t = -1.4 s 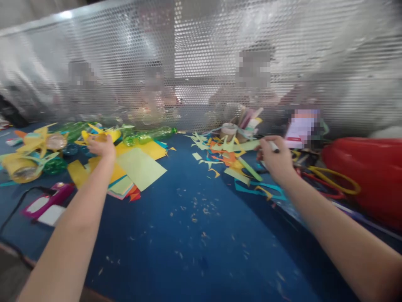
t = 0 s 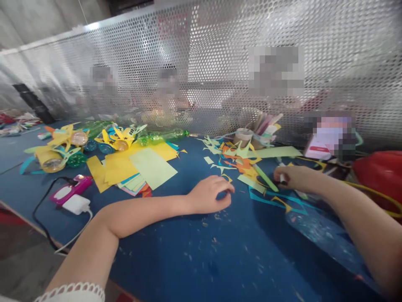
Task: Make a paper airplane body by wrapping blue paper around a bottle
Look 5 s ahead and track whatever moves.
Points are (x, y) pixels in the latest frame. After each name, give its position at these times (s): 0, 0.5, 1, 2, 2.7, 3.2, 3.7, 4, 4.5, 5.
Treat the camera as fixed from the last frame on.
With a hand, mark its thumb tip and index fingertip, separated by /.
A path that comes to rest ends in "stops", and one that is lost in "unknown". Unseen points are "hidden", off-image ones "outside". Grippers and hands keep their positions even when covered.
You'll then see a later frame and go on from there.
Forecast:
white marker with black cap: hidden (236, 174) (232, 169) (224, 177) (269, 159) (280, 168) hidden hidden hidden hidden
green plastic bottle: (168, 135) (168, 135) (168, 135) (168, 135) (168, 135) (172, 133) (177, 135) (189, 141) (185, 138) (185, 138)
light green paper sheet: (153, 167) (153, 167) (153, 167) (153, 167) (153, 167) (153, 167) (153, 167) (153, 167) (156, 171) (158, 156)
left hand: (230, 193)/(236, 195) (222, 172)/(222, 173) (203, 162)/(207, 166) (208, 159)/(211, 170) (211, 163)/(215, 165) (177, 135)/(177, 133) (167, 145)/(165, 131) (177, 149)/(175, 131) (162, 162)/(163, 150) (159, 145)/(157, 142)

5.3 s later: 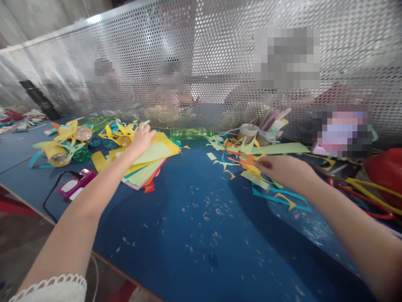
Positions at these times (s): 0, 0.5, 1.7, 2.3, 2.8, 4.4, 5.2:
light green paper sheet: (153, 152) (149, 159) hidden hidden hidden hidden (143, 161)
stack of yellow and green papers: (135, 165) (133, 165) hidden (119, 157) (118, 157) (116, 158) (117, 162)
light blue paper sheet: hidden hidden hidden (152, 164) (157, 165) (183, 181) (215, 177)
left hand: (156, 142)/(156, 138) (165, 158)/(165, 148) unknown
right hand: (256, 163)/(260, 168) (254, 164)/(257, 168) (183, 184)/(176, 179) (138, 188)/(145, 181) (159, 181)/(162, 183) (211, 200)/(201, 202) (251, 209)/(240, 202)

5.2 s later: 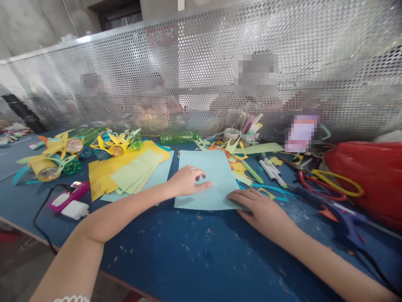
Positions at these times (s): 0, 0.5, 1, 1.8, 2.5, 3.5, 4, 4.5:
left hand: (211, 184)/(204, 180) (196, 199)/(201, 196) (188, 192)/(182, 188) (187, 190)/(191, 183) (185, 190)/(191, 185) (216, 225)/(221, 202) stops
right hand: (238, 204)/(228, 199) (234, 200)/(232, 199) (237, 194)/(244, 189) (233, 193)/(240, 192) (233, 194)/(240, 195) (233, 194)/(238, 197) (234, 194)/(238, 197) (236, 195)/(239, 198)

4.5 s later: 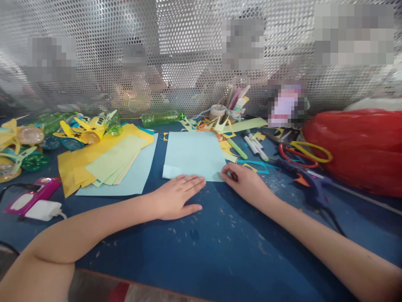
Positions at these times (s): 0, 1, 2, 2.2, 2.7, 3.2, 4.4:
left hand: (203, 208)/(207, 184) (205, 211)/(206, 184) (195, 184)/(197, 166) (183, 168)/(181, 157) (177, 167)/(175, 167) (200, 195)/(209, 180) unknown
right hand: (222, 173)/(224, 176) (215, 187)/(205, 181) (223, 171)/(226, 168) (222, 172)/(225, 170) (223, 172)/(227, 171) (222, 172)/(229, 169) (218, 185)/(210, 181)

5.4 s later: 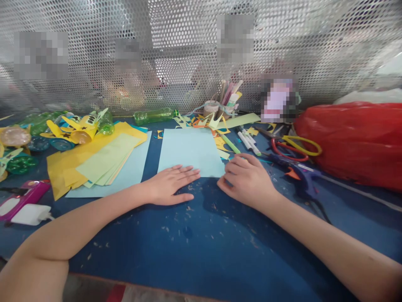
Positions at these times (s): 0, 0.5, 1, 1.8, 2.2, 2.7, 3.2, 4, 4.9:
left hand: (194, 199)/(201, 176) (194, 197)/(202, 176) (174, 177)/(171, 180) (167, 178)/(172, 159) (166, 156)/(164, 152) (169, 163)/(170, 137) (190, 172)/(188, 172) (190, 175)/(183, 179) (186, 174)/(184, 176)
right hand: (220, 174)/(227, 185) (213, 180)/(206, 179) (213, 180)/(207, 178) (212, 176)/(215, 163) (222, 162)/(228, 161) (228, 156)/(235, 155) (215, 179)/(211, 172) (225, 168)/(221, 168) (221, 169)/(218, 170)

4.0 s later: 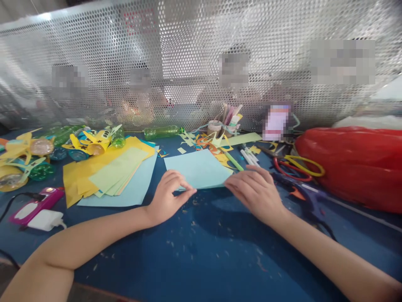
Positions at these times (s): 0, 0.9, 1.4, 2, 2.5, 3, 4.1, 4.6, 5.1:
light blue paper sheet: (196, 169) (193, 168) (193, 164) (195, 171) (196, 171) (203, 152) (209, 175) (199, 174) (202, 154)
left hand: (196, 189)/(189, 192) (192, 187)/(190, 189) (185, 179)/(184, 179) (177, 176)/(183, 177) (178, 181)/(186, 181) (183, 173)/(162, 150) (187, 173)/(186, 161) (175, 160)/(173, 153) unknown
right hand: (228, 184)/(225, 184) (224, 185)/(222, 186) (231, 179)/(230, 180) (217, 197)/(213, 186) (217, 198)/(209, 182) (237, 183)/(230, 165) (241, 166)/(218, 168) (229, 174)/(228, 175) (233, 172)/(231, 164)

